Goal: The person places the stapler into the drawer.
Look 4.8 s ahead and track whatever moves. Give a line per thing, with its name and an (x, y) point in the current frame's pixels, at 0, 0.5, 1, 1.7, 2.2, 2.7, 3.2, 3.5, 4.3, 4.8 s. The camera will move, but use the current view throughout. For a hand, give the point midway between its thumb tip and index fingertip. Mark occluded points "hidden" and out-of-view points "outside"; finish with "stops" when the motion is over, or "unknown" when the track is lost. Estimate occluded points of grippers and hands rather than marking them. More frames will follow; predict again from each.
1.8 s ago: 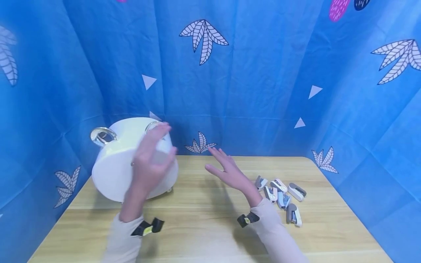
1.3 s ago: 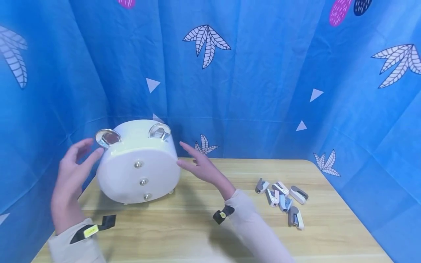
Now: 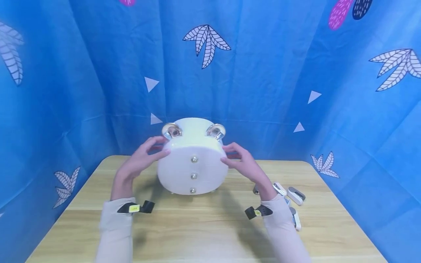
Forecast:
white bear-shaped drawer organizer: (193, 156) (210, 153) (214, 151) stops
white drawer with arched front: (194, 156) (212, 154) (216, 152) (217, 152) (217, 152) (216, 153) (216, 162) (217, 169) (216, 173) (217, 173)
white rectangular drawer: (193, 175) (211, 172) (214, 171) (214, 170) (214, 170) (214, 170) hidden hidden hidden hidden
left hand: (164, 146) (185, 143) (190, 142) (187, 143) stops
right hand: (218, 155) (236, 154) (239, 152) (241, 147) (214, 158) (211, 157) (213, 170) (214, 180) (218, 186) (256, 159)

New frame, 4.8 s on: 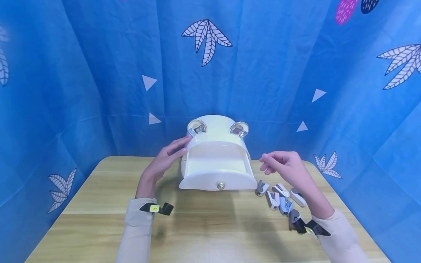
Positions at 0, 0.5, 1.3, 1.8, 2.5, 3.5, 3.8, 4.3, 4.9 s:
gray and white mini stapler: (262, 188) (262, 188) (261, 187) (263, 183) (236, 148) (206, 163) stops
right hand: (259, 161) (258, 180) (255, 191) (256, 183) (234, 151) (203, 164) (204, 159) (220, 150) (273, 165)

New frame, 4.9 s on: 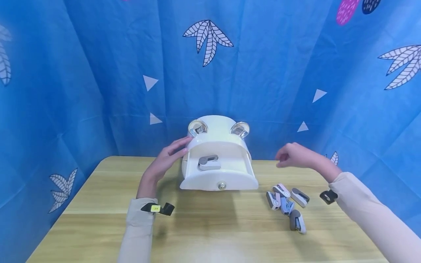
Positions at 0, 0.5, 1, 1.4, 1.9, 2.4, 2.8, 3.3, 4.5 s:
pink and gray mini stapler: (282, 190) (282, 190) (280, 189) (279, 188) (281, 180) (275, 154) (259, 146) (238, 160) (237, 165)
right hand: (274, 165) (282, 185) (279, 191) (278, 190) (279, 179) (273, 154) (254, 149) (232, 163) (233, 158)

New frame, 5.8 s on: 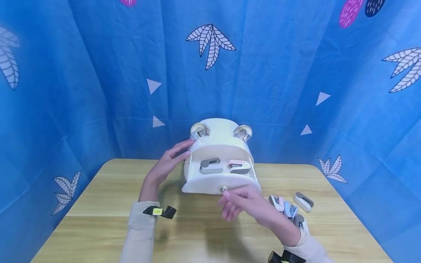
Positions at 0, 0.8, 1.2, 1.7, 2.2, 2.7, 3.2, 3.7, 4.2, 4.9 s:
white drawer with arched front: (222, 179) (222, 173) (221, 167) (220, 160) (220, 157) stops
right hand: (219, 201) (219, 185) (217, 176) (215, 168) (216, 163) (216, 163) (221, 171) (216, 178) (215, 179) (215, 196)

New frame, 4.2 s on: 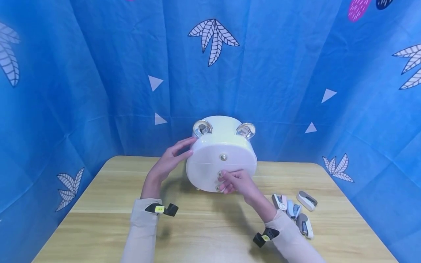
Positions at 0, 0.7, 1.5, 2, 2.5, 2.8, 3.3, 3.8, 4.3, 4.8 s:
white rectangular drawer: (221, 174) (221, 181) (223, 188) stops
pink and gray mini stapler: (280, 202) (280, 202) (280, 202) (280, 202) (280, 202) (280, 202) (278, 204) (273, 203) (276, 188) (246, 168)
right hand: (217, 177) (217, 195) (218, 210) (221, 209) (266, 185) (276, 196) (278, 207) (274, 207) (271, 188) (241, 168)

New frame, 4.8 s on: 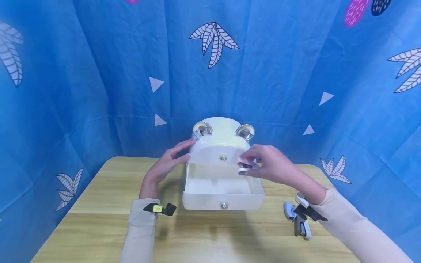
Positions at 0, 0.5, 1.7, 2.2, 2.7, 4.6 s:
pink and gray mini stapler: (246, 168) (212, 180) (207, 184) stops
right hand: (241, 168) (206, 183) (206, 178) (229, 171) (279, 174) (306, 199)

